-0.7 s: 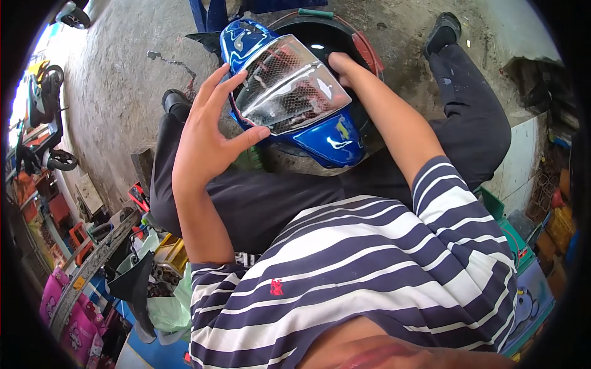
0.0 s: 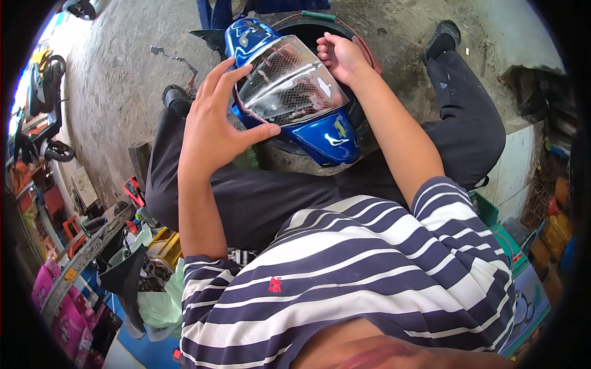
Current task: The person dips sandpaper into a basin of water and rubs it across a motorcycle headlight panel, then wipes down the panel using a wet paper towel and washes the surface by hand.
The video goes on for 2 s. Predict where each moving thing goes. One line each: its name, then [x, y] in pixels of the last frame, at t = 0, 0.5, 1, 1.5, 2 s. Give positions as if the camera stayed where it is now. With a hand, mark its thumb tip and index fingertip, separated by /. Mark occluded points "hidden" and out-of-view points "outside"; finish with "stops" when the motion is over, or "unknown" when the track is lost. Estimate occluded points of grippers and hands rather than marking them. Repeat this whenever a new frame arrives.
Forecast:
blue motorcycle headlight panel with clear lens: [289, 87] [284, 97] [273, 93] [278, 85] [250, 88]
left hand: [274, 128]/[246, 68] [276, 127]/[248, 63] [276, 127]/[242, 63] [276, 121]/[235, 62] [236, 110]/[194, 54]
right hand: [323, 34]/[318, 40] [259, 47]/[251, 65] [316, 87]/[307, 65] [324, 63]/[314, 65] [303, 77]/[297, 90]

